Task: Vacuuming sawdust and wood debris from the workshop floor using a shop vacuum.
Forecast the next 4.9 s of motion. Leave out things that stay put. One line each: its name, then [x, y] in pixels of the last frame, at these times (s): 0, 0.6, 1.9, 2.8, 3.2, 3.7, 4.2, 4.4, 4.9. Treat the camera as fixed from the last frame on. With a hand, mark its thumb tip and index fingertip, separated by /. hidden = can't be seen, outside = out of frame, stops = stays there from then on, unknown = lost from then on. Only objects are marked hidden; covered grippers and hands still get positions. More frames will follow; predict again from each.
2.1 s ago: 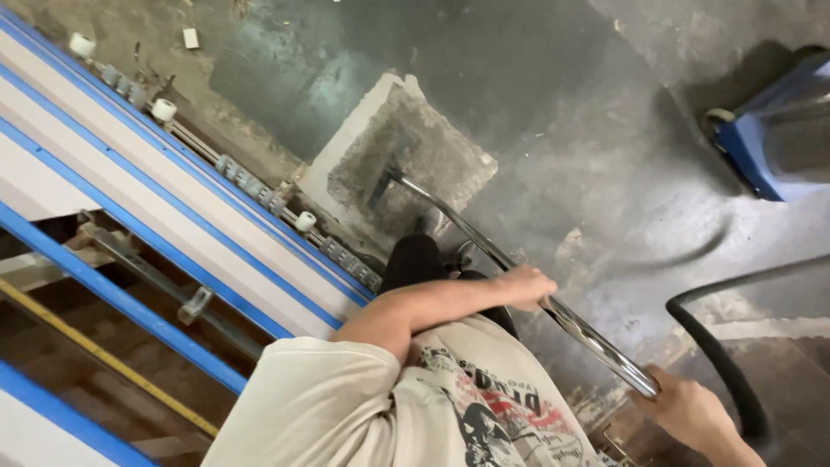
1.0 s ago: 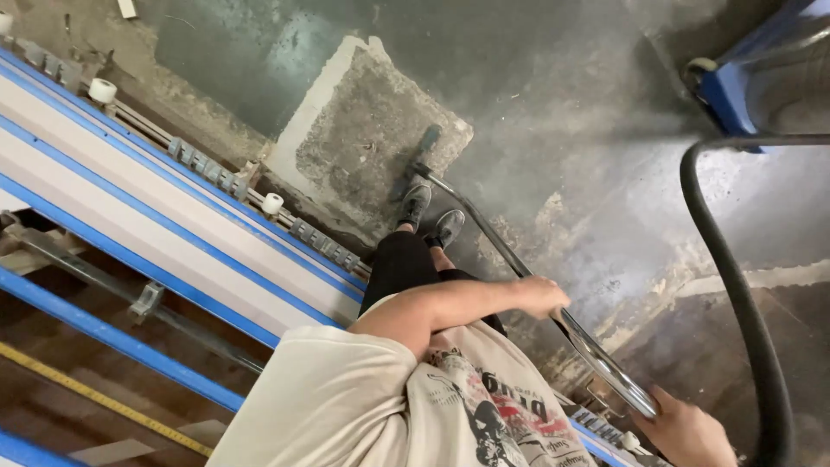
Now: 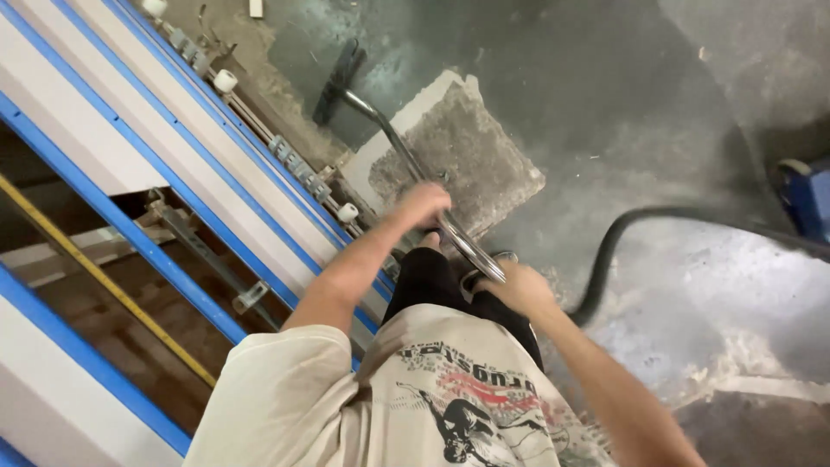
chrome vacuum wand with floor nozzle: [418, 182] [412, 189] [712, 342] [557, 17] [554, 20] [720, 172] outside outside [789, 134]
left hand: [442, 220]/[448, 209] [430, 219]/[438, 211] [715, 382]/[717, 383] [556, 64]/[559, 55] [557, 75]/[566, 60] [730, 214]/[726, 216] outside outside [770, 167]/[772, 164]
right hand: [474, 287]/[490, 275] [460, 273]/[478, 270] outside [618, 105]/[619, 106] [622, 105]/[626, 111] [827, 314]/outside outside outside outside

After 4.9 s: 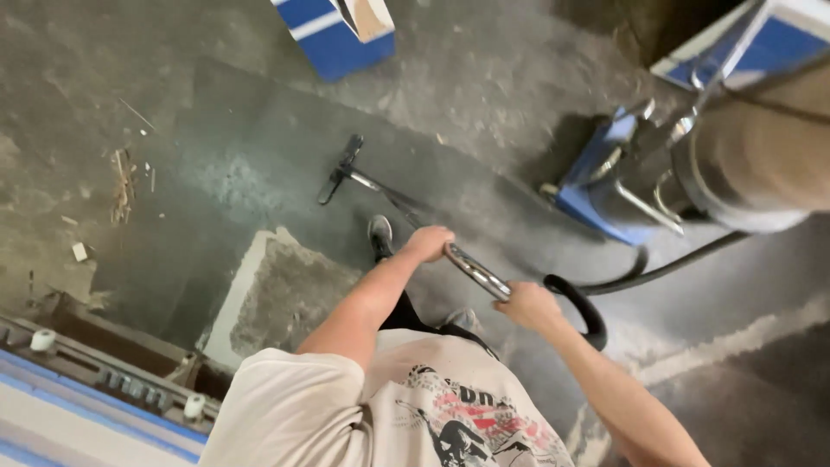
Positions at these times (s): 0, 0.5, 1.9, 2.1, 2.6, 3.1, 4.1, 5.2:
chrome vacuum wand with floor nozzle: [425, 233] [315, 141] [721, 300] [783, 322] outside outside outside outside
left hand: [447, 251]/[448, 247] [335, 156]/[337, 142] [724, 305]/[726, 294] [779, 334]/[781, 313] outside outside outside outside
right hand: [494, 306]/[506, 295] [353, 172]/[366, 169] outside outside outside outside outside outside

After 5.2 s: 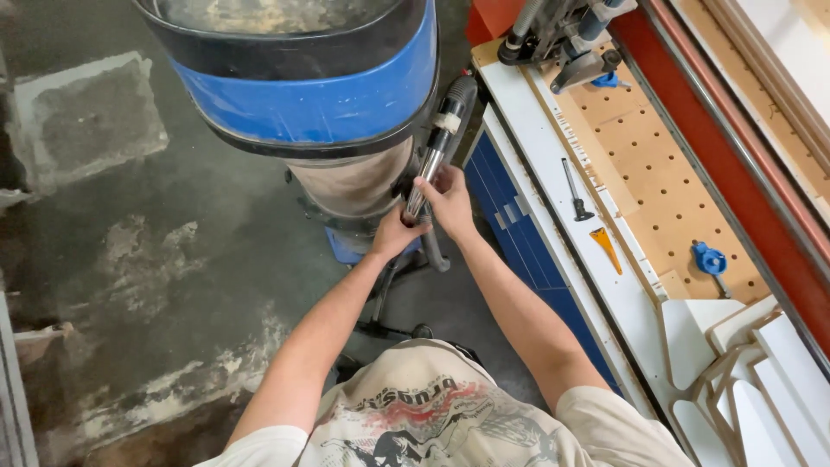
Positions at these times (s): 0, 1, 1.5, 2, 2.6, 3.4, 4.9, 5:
chrome vacuum wand with floor nozzle: [412, 214] [405, 229] stops
left hand: [433, 224]/[415, 214] [280, 267]/[279, 253] [181, 252]/[192, 257] [108, 238]/[121, 238] outside outside outside outside
right hand: [413, 176]/[441, 167] outside [194, 52]/[191, 34] [174, 126]/[183, 139] outside outside outside outside

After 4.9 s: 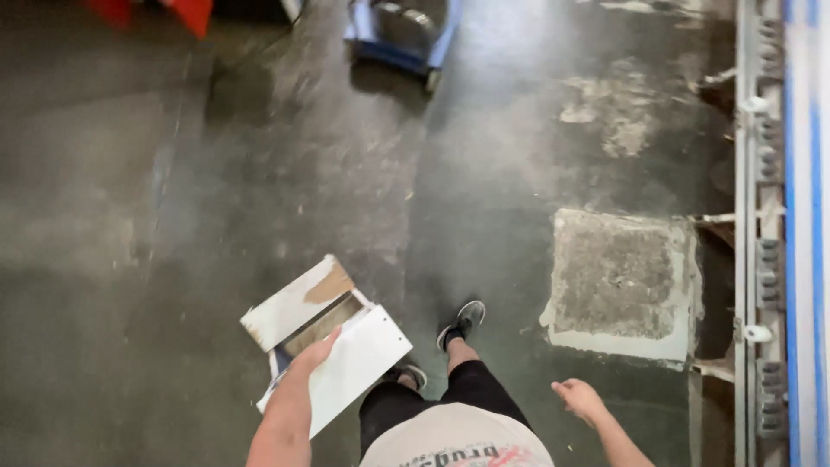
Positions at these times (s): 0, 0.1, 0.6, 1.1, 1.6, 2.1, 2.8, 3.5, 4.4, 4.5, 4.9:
white and blue step stool: [327, 348] [326, 334] [393, 243] [499, 99] outside outside outside outside outside outside outside
left hand: [339, 322]/[327, 343] [343, 307]/[326, 328] [427, 191]/[403, 214] [528, 23]/[502, 63] outside outside outside outside outside outside outside
right hand: [551, 383]/[556, 393] [558, 383]/[561, 394] [601, 275]/[598, 284] [679, 172]/[676, 186] [733, 25]/[728, 42] outside outside outside outside outside outside

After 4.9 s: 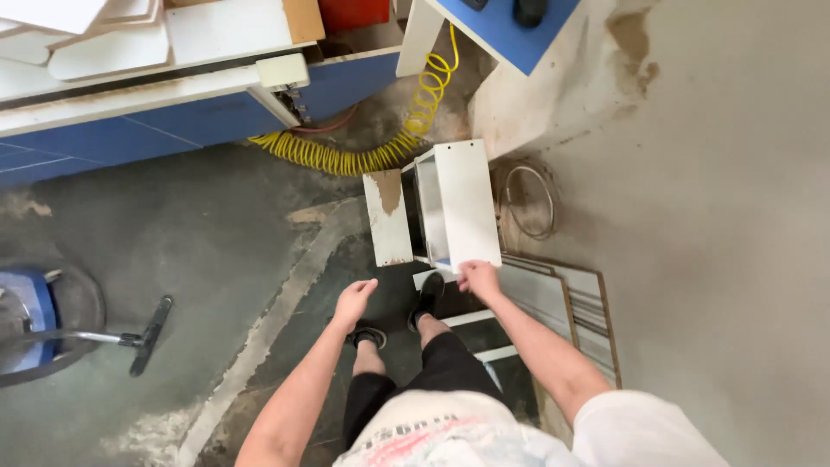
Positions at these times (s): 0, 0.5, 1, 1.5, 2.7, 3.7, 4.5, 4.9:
chrome vacuum wand with floor nozzle: [39, 336] [39, 336] [39, 336] [39, 336] outside outside outside outside
left hand: [378, 278]/[374, 283] [214, 358]/[219, 326] [164, 402]/[170, 392] [3, 388]/[6, 351] outside outside outside outside
right hand: [461, 265]/[459, 271] [193, 347]/[191, 359] [101, 447]/[149, 437] outside outside outside outside outside

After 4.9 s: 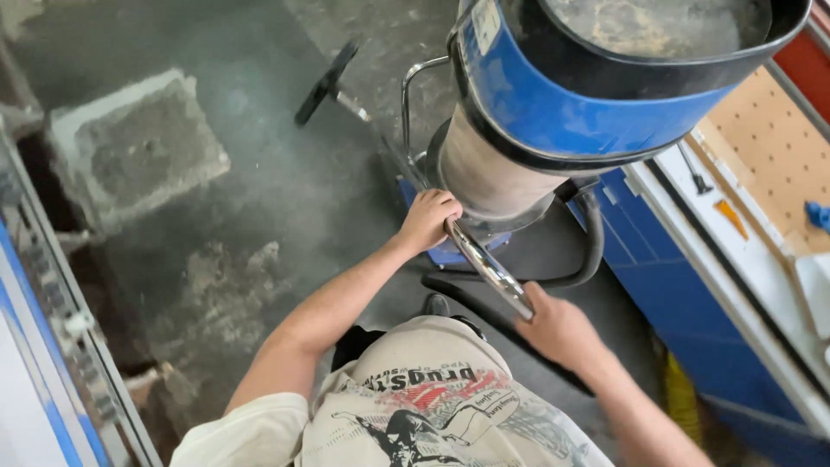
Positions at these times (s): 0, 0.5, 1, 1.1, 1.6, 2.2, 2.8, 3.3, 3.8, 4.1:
chrome vacuum wand with floor nozzle: [431, 201] [427, 272] [420, 295] [410, 295] [333, 253] [237, 201] [217, 139] [220, 105] [233, 114] [275, 75]
blue and black shop vacuum: [558, 110] [558, 110] [558, 110] [558, 110] [558, 110] [478, 85] outside outside outside outside
left hand: [459, 217]/[457, 220] [414, 280]/[422, 270] [387, 92]/[386, 89] [404, 82]/[400, 73] [427, 67]/[410, 69] [423, 19]/[408, 25] outside outside outside outside
right hand: [517, 325]/[531, 308] [471, 334]/[475, 308] [473, 325]/[458, 307] [455, 321]/[451, 312] [312, 278]/[324, 270] [148, 164]/[155, 165] [144, 59]/[145, 64] [148, 2]/[144, 9] [170, 26]/[165, 30] outside

